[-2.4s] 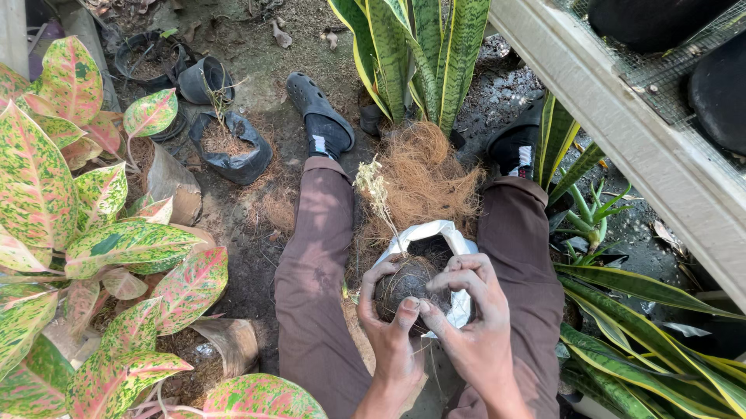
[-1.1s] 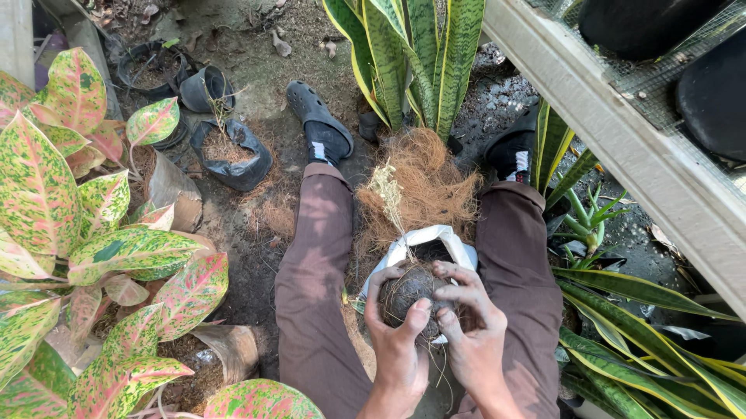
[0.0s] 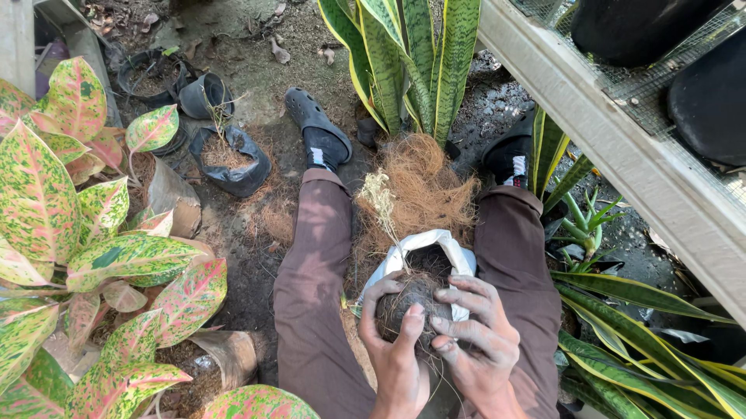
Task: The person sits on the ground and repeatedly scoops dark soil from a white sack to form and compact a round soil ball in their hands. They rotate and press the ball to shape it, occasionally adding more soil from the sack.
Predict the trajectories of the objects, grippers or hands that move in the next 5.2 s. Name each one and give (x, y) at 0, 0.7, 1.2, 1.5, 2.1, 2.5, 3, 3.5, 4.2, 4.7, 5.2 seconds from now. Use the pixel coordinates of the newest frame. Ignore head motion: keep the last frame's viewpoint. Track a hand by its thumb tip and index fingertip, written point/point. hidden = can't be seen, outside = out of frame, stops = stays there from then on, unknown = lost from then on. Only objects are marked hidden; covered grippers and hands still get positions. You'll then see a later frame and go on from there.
soil ball with small plant: (411, 310) (411, 306) (418, 311) (413, 312) (428, 321) (422, 325) (418, 346) (426, 388) (427, 379) (418, 365) (421, 362)
left hand: (417, 310)/(399, 288) (425, 312)/(398, 291) (423, 316)/(406, 294) (410, 316)/(398, 295) (431, 323)/(417, 306) (422, 321)/(410, 305) (420, 347)/(410, 327) (430, 386)/(422, 368) (435, 375)/(427, 358) (426, 367)/(414, 347) (427, 357)/(417, 342)
right hand: (424, 341)/(434, 317) (427, 335)/(442, 320) (431, 338)/(451, 329) (427, 341)/(434, 312) (441, 338)/(441, 281) (446, 338)/(434, 283) (441, 375)/(434, 302) (445, 414)/(441, 343) (444, 383)/(433, 340) (438, 379)/(427, 327) (429, 385)/(428, 320)

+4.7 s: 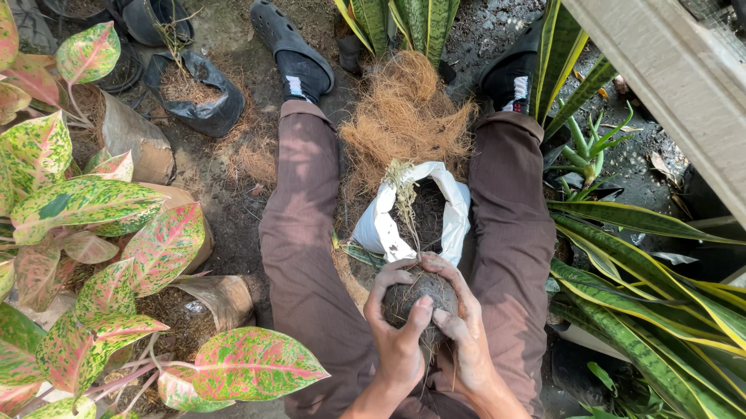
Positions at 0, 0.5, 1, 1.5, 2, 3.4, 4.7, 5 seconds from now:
soil ball with small plant: (418, 304) (422, 301) (418, 298) (418, 293) (412, 293) (360, 267) (357, 273) (362, 274)
left hand: (427, 305)/(414, 286) (429, 296)/(417, 281) (421, 291)/(413, 278) (429, 299)/(414, 268) (419, 297)/(404, 271) (349, 269)/(339, 241) (325, 269)/(337, 239) (329, 270)/(346, 237)
right hand: (439, 316)/(427, 267) (430, 322)/(428, 260) (422, 328)/(429, 257) (451, 316)/(435, 251) (442, 309)/(430, 253) (416, 221)/(421, 214) (396, 204)/(402, 184) (396, 204)/(398, 187)

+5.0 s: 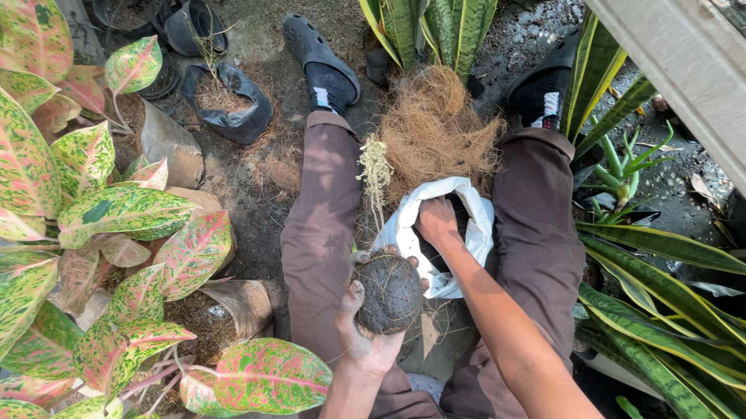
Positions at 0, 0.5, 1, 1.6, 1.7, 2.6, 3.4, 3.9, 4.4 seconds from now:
soil ball with small plant: (387, 293) (393, 290) (404, 294) (416, 292) (414, 292) (414, 291) (419, 301) stops
left hand: (355, 288)/(372, 254) (360, 285)/(374, 251) (390, 290)/(391, 262) (409, 294)/(405, 257) (406, 291)/(402, 257) (417, 312)/(401, 261) (428, 321)/(409, 282) (428, 308)/(413, 276) (420, 312)/(406, 277)
right hand: (418, 217)/(421, 200) (424, 216)/(428, 200) (457, 228)/(461, 215) (451, 312)/(437, 286) (447, 314)/(434, 286) (452, 302)/(445, 243) (441, 307)/(438, 247) (448, 315)/(438, 242) (454, 330)/(438, 247)

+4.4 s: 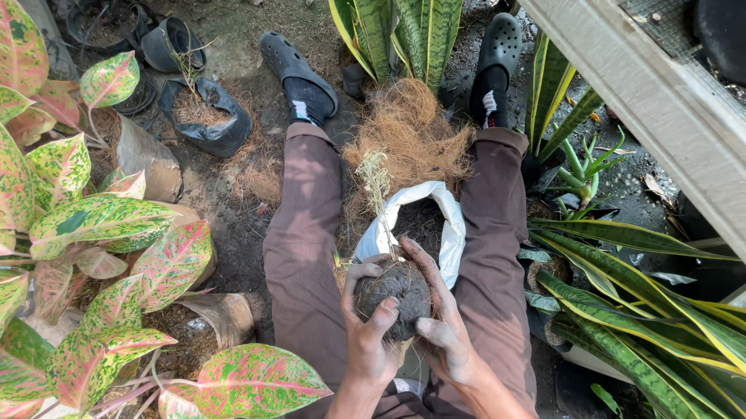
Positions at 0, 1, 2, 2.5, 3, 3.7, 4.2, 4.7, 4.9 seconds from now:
left hand: (391, 308)/(378, 276) (401, 321)/(378, 283) (400, 313)/(384, 283) (407, 314)/(393, 288) (403, 298)/(391, 277) (407, 305)/(391, 282) (399, 301)/(387, 279) (384, 286)/(380, 267) (384, 286)/(382, 269)
right hand: (421, 322)/(408, 247) (419, 305)/(400, 251) (417, 300)/(401, 253) (418, 302)/(404, 252) (418, 310)/(408, 249) (429, 297)/(407, 249) (415, 306)/(402, 248) stops

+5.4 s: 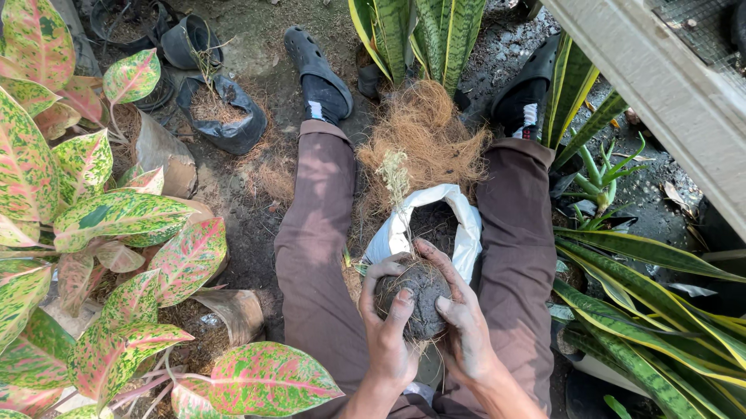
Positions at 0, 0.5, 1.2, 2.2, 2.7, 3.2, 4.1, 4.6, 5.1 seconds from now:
soil ball with small plant: (413, 298) (419, 303) (415, 299) (416, 303) (417, 302) (407, 300) (377, 297) stops
left hand: (407, 297)/(398, 275) (422, 308)/(409, 284) (413, 297)/(402, 276) (419, 310)/(406, 285) (422, 307)/(409, 285) (395, 300)/(390, 277) (354, 292)/(359, 268) (351, 290)/(359, 265) (349, 283)/(354, 260)
right hand: (442, 297)/(420, 248) (450, 289)/(422, 250) (434, 307)/(421, 247) (445, 302)/(423, 252) (440, 310)/(427, 250) (458, 312)/(426, 239) (429, 244)/(429, 228) (426, 242)/(428, 226) (407, 235)/(406, 223)

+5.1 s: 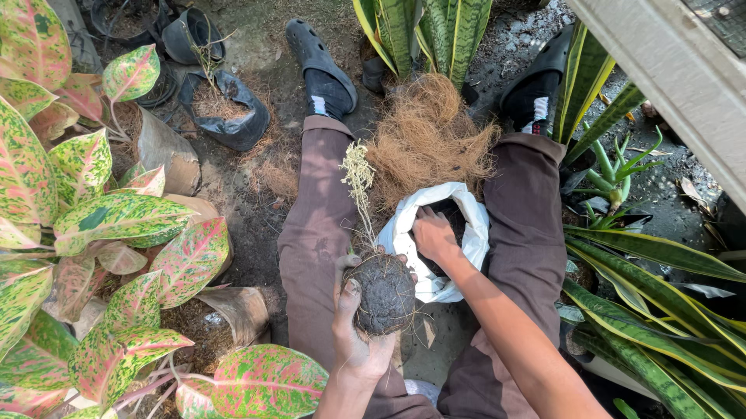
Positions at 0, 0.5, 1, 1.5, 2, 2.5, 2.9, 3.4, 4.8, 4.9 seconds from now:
soil ball with small plant: (380, 294) (388, 293) (394, 296) (394, 295) (397, 296) (399, 298) (398, 297) (400, 297) (391, 271) (390, 268)
left hand: (352, 287)/(357, 262) (362, 283)/(367, 259) (368, 286)/(377, 264) (369, 285)/(377, 264) (373, 285)/(381, 264) (374, 286)/(382, 266) (374, 285)/(380, 265) (375, 283)/(381, 263) (352, 269)/(370, 237) (371, 271)/(385, 236)
right hand: (412, 233)/(411, 220) (431, 217)/(432, 200) (436, 212)/(435, 196) (432, 216)/(432, 216) (424, 222)/(432, 208) (422, 223)/(427, 217) (420, 226)/(426, 228) (418, 235)/(425, 225) (439, 240)/(440, 221) (451, 238)/(452, 217)

